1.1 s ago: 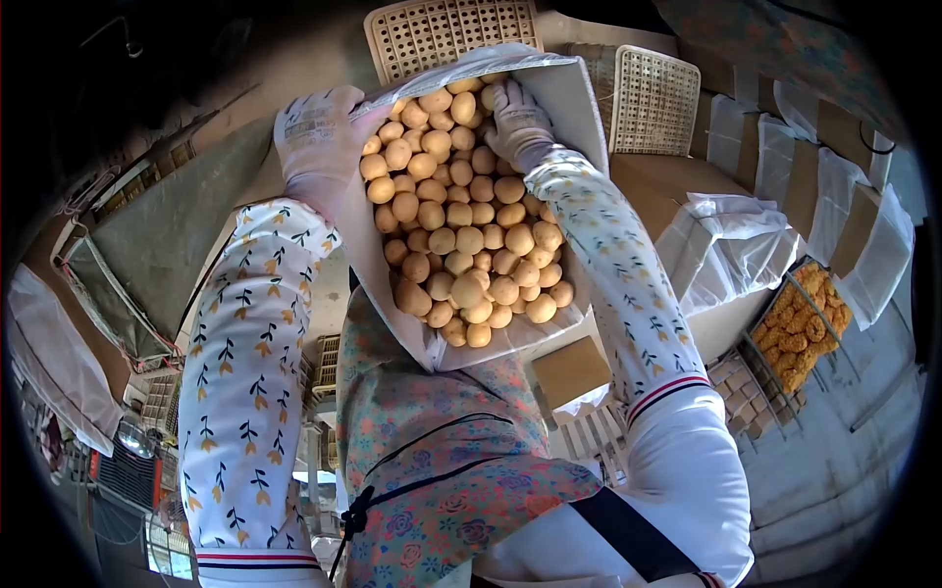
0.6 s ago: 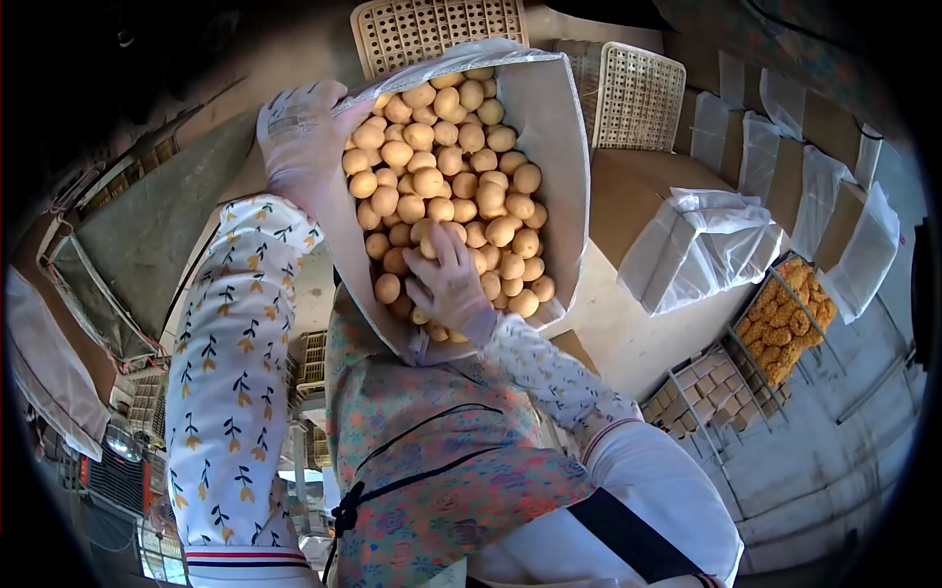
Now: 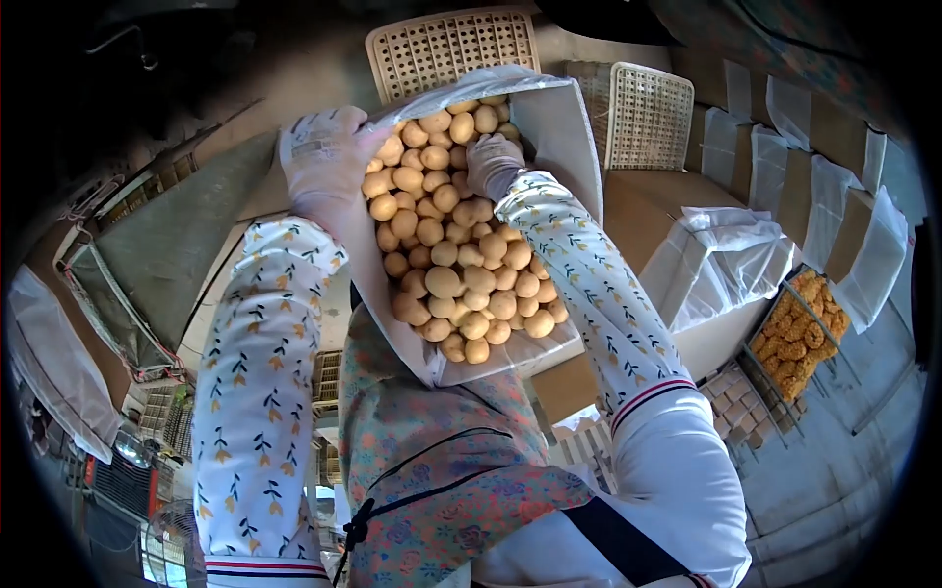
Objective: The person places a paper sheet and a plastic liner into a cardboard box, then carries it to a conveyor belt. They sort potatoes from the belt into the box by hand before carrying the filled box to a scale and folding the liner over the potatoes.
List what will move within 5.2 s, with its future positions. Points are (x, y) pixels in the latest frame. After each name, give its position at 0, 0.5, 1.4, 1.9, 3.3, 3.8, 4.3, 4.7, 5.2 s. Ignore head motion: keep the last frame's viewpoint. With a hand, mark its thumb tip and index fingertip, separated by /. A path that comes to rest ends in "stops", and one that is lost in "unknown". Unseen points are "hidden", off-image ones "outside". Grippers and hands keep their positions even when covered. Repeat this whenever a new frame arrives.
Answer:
large yellow potato: hidden (487, 182) (488, 317) (461, 279) hidden hidden hidden hidden hidden
left hand: (387, 132)/(357, 123) (385, 131)/(357, 123) (383, 135)/(356, 125) (419, 121)/(388, 112) (423, 85)/(411, 77) (427, 73)/(416, 65) (434, 81)/(411, 78) (432, 80)/(412, 76) (429, 81)/(404, 74)
right hand: (476, 177)/(481, 154) (458, 193)/(462, 172) (456, 363)/(435, 273) (430, 370)/(418, 196) unknown

